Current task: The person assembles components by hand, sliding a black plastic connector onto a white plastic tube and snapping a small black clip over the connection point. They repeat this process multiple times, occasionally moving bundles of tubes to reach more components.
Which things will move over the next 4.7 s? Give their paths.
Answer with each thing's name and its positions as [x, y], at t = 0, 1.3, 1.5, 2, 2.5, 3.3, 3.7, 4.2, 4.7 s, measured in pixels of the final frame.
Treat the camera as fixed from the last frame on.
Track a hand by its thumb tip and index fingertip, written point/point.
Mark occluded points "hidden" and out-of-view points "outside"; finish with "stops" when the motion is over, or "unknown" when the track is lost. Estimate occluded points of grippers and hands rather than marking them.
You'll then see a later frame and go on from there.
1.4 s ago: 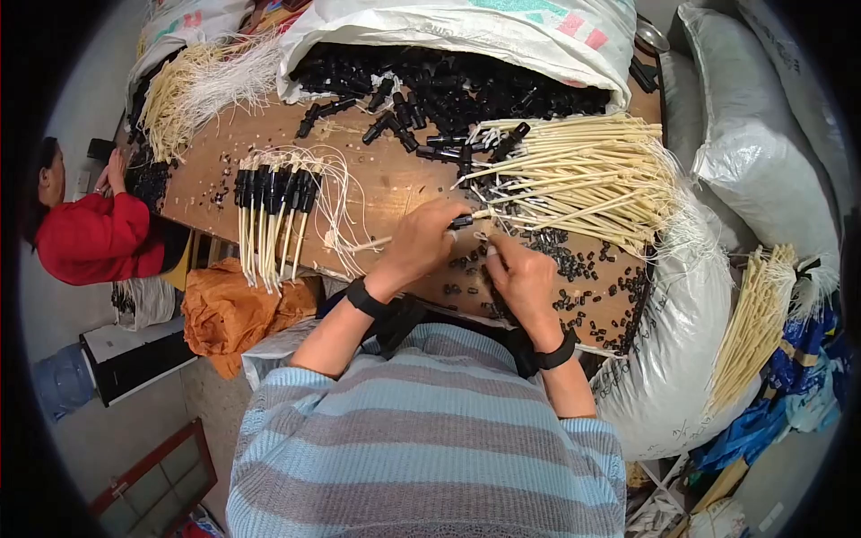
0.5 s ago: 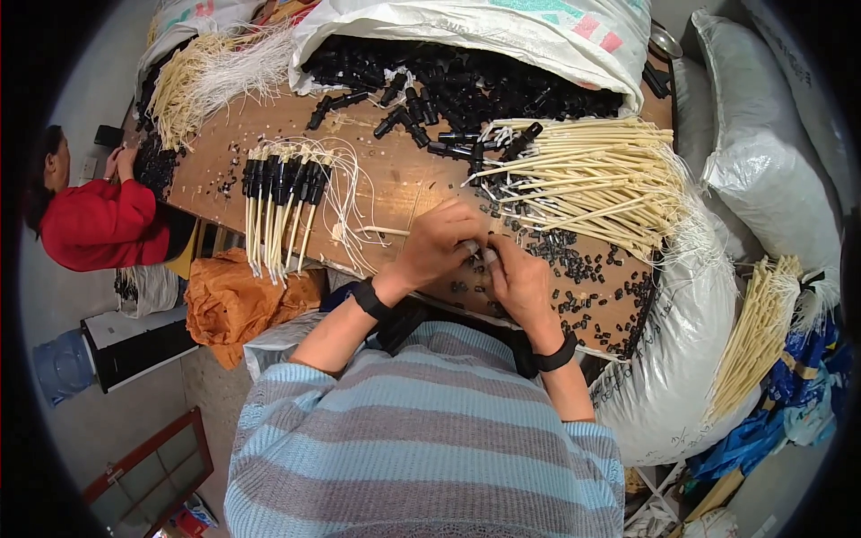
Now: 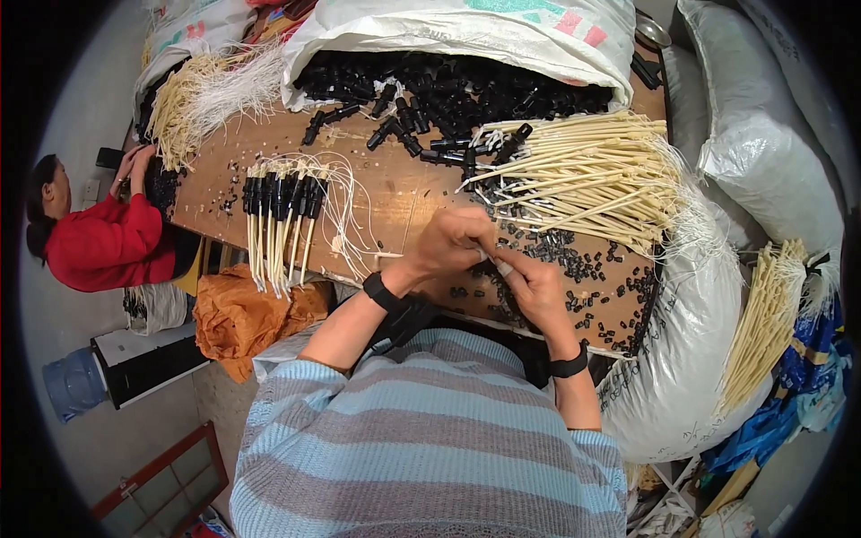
cream plastic tube with string: [444, 258] [441, 242] [441, 243] [436, 244] [421, 249] [391, 260] [385, 256] [320, 243] [305, 232]
black plastic connector: [487, 256] hidden hidden [476, 253] [475, 249] [438, 253] [393, 236] [341, 218] [311, 202]
left hand: [474, 250]/[487, 250] [480, 244]/[501, 229] [481, 252]/[509, 240] [466, 234]/[475, 215] [467, 251]/[485, 233] [442, 259]/[458, 241] [449, 260]/[460, 249] [352, 218]/[352, 205] [433, 164]/[448, 142]
right hand: [502, 264]/[495, 252] [497, 244]/[490, 244] [496, 248]/[492, 244] [497, 251]/[497, 242] [503, 263]/[493, 249] [474, 262]/[467, 244] [469, 256]/[475, 251] [498, 235]/[488, 226] [550, 239]/[552, 231]

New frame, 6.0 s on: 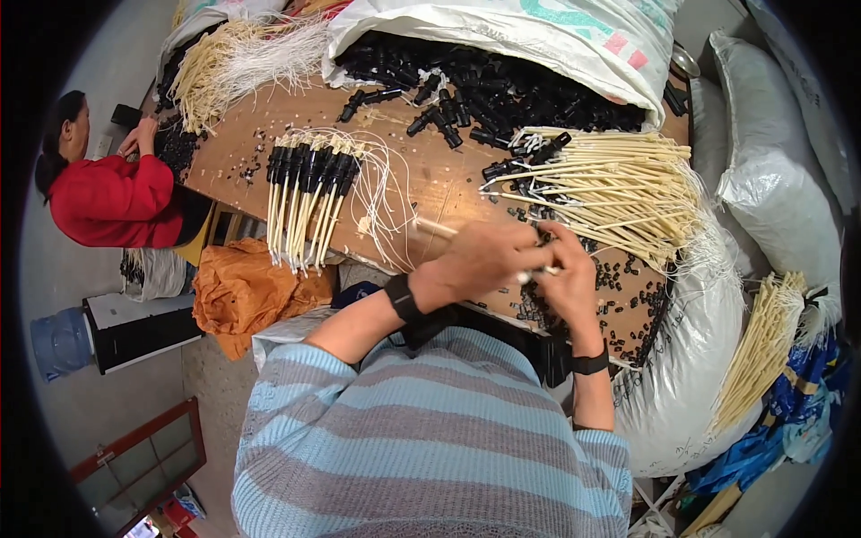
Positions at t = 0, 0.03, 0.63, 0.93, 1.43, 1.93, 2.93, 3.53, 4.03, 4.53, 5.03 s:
cream plastic tube with string: [478, 247] [487, 246] [447, 230] [456, 234] [464, 243] [477, 262] [468, 249] [467, 247] [464, 253] [490, 232] [476, 242]
black plastic connector: [534, 242] [531, 241] [481, 227] [493, 239] [496, 254] [509, 267] hidden [508, 255] [509, 257] [521, 243] [498, 247]
left hand: [524, 251]/[529, 245] [517, 244]/[520, 237] [471, 236]/[489, 217] [471, 243]/[499, 228] [483, 246]/[501, 238] [474, 209]/[480, 204] [515, 252]/[538, 250] [499, 239]/[505, 231] [500, 235]/[502, 228] [493, 230]/[500, 222] [490, 252]/[506, 239]
right hand: [544, 257]/[551, 250] [549, 259]/[555, 259] [520, 254]/[521, 250] [518, 254]/[517, 248] [507, 259]/[509, 247] [525, 262]/[524, 259] [526, 254]/[521, 249] [520, 258]/[521, 249] [522, 256]/[520, 248] [523, 250]/[530, 246] [522, 268]/[514, 248]

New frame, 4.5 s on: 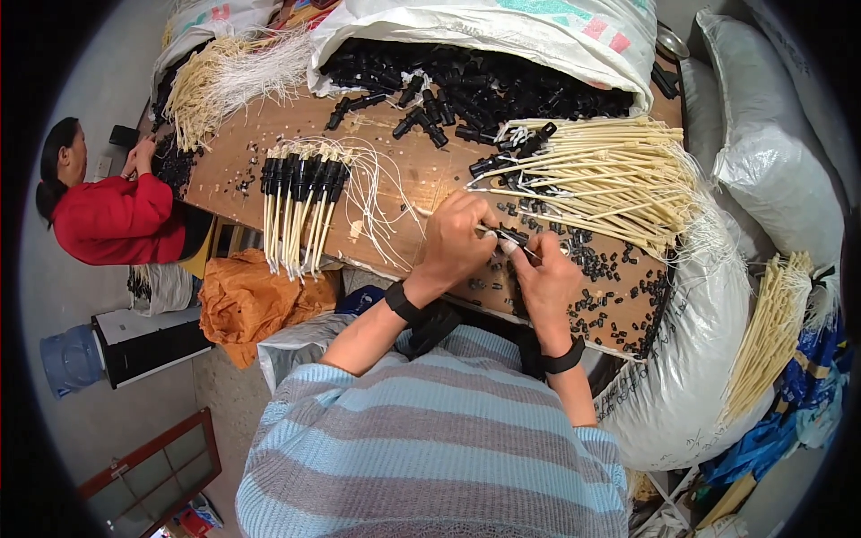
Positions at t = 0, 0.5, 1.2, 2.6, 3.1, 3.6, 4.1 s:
cream plastic tube with string: [482, 229] [468, 240] [417, 237] [329, 213] stops
black plastic connector: [513, 238] [489, 243] [465, 237] [337, 182] stops
cream plastic tube with string: hidden hidden hidden [579, 239] [538, 280] [532, 236] [504, 263]
black plastic connector: [475, 136] [475, 136] [475, 136] [451, 184] [495, 250] [463, 213] [478, 247]
left hand: [484, 226]/[490, 218] [484, 248]/[499, 235] [448, 242]/[455, 226] [445, 188]/[453, 174] [484, 243]/[495, 240] [463, 227]/[485, 205] [469, 235]/[491, 236]
right hand: [516, 245]/[523, 240] [515, 263]/[505, 243] [478, 240]/[480, 227] [580, 240]/[570, 223] [509, 259]/[514, 246] [546, 254]/[545, 247] [530, 279]/[536, 247]

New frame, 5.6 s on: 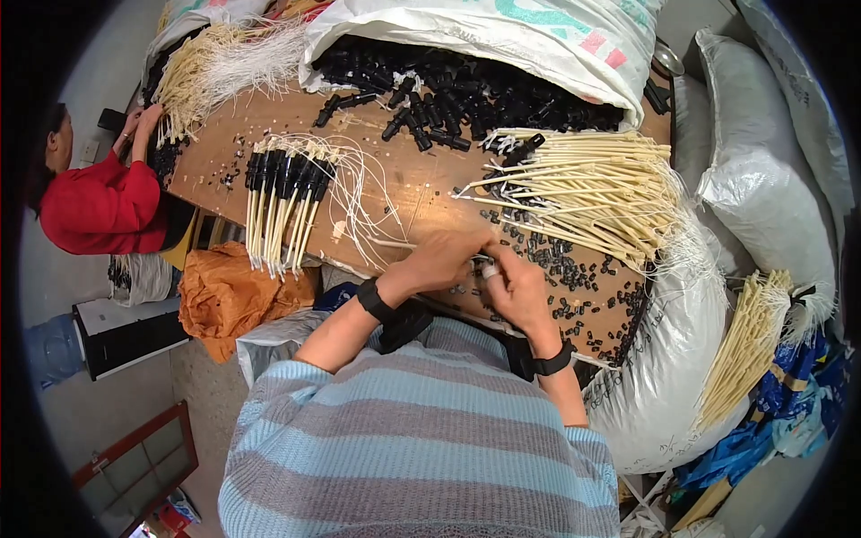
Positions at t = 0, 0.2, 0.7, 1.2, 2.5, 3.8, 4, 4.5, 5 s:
cream plastic tube with string: [437, 250] [437, 248] [447, 266] [451, 249] [433, 254] [326, 207] stops
black plastic connector: [480, 258] [479, 257] [481, 265] hidden [472, 251] [340, 175] stops
cream plastic tube with string: hidden hidden hidden hidden hidden [562, 234] [567, 220] [529, 220] [498, 235]
black plastic connector: [449, 140] [449, 140] [449, 140] [449, 140] [449, 140] [449, 140] [454, 151] [423, 181] [423, 190]
left hand: [460, 261]/[485, 241] [464, 258]/[489, 241] [448, 189]/[463, 181] [483, 240]/[502, 231] [470, 261]/[487, 243] [425, 169]/[437, 153] [445, 158]/[460, 143] [430, 185]/[434, 175] [410, 203]/[434, 175]
right hand: [490, 263]/[489, 253] [490, 262]/[490, 250] [495, 262]/[493, 257] [500, 245]/[495, 240] [504, 273]/[491, 252] [564, 237]/[567, 234] [567, 225]/[565, 218] [547, 252]/[549, 243] [523, 270]/[522, 261]

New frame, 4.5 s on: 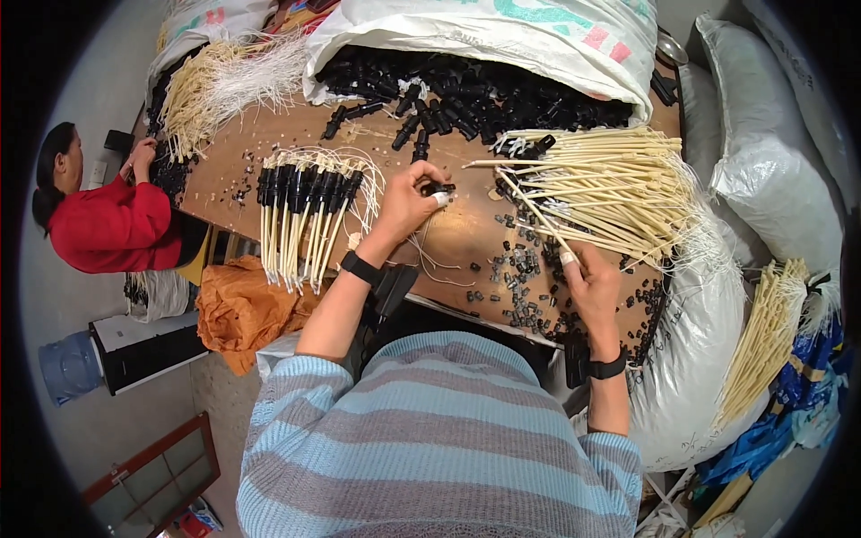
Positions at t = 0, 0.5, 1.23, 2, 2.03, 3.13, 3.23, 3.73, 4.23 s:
cream plastic tube with string: [545, 223] [514, 240] [412, 227] [441, 248] [440, 248] [453, 250] [452, 255] [483, 262] [456, 254]
black plastic connector: [437, 188] [438, 197] [437, 210] [488, 251] [489, 252] [489, 259] [493, 268] [517, 270] [509, 258]
left hand: [444, 192]/[447, 181] [425, 211]/[447, 182] [437, 225]/[440, 217] [471, 255]/[496, 238] [471, 256]/[497, 240] [481, 253]/[492, 246] [482, 260]/[488, 258] [488, 223]/[503, 211] [507, 253]/[512, 237]
right hand: [564, 254]/[566, 246] [541, 274]/[539, 265] [552, 280]/[556, 283] [510, 264]/[509, 253] [508, 265]/[508, 255] [505, 267]/[503, 253] [507, 271]/[502, 258] [533, 265]/[530, 269] [518, 257]/[513, 254]

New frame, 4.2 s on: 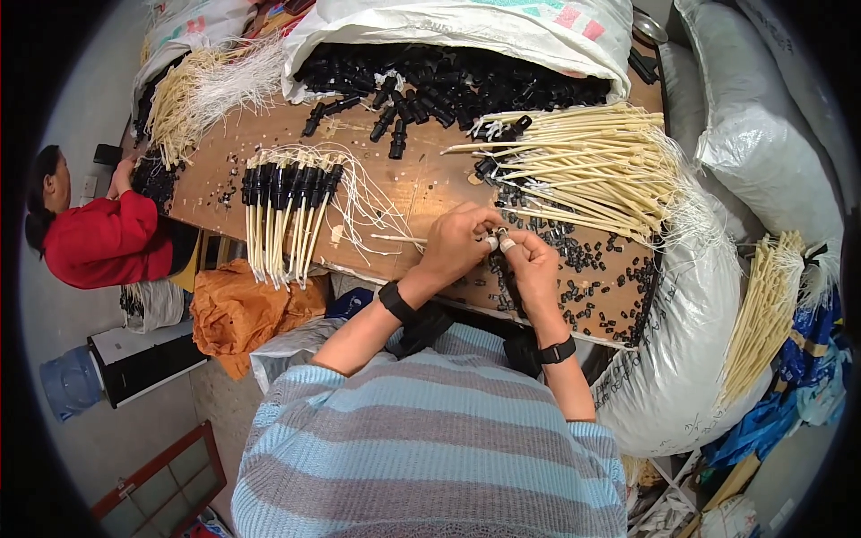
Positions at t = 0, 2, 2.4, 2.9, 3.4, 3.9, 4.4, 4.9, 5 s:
cream plastic tube with string: [439, 241] [321, 213] stops
black plastic connector: [492, 242] [333, 181] stops
cream plastic tube with string: hidden [546, 147] [496, 216] [497, 245] [399, 219] [454, 234] [436, 234] [437, 241] [437, 242]
black plastic connector: [398, 140] [405, 164] [427, 185] [422, 196] [417, 206] [473, 222] [464, 231] [474, 242] [475, 243]
left hand: [491, 238]/[495, 221] [401, 162]/[411, 149] [424, 195]/[437, 172] [467, 236]/[486, 221] [432, 220]/[439, 210] [476, 235]/[484, 221] [448, 237]/[470, 221] [456, 247]/[481, 231] [456, 248]/[481, 233]
right hand: [502, 241]/[497, 238] [541, 148]/[537, 144] [524, 241]/[514, 220] [517, 242]/[524, 207] [537, 248]/[539, 255] [495, 252]/[494, 234] [496, 246]/[495, 239] stops

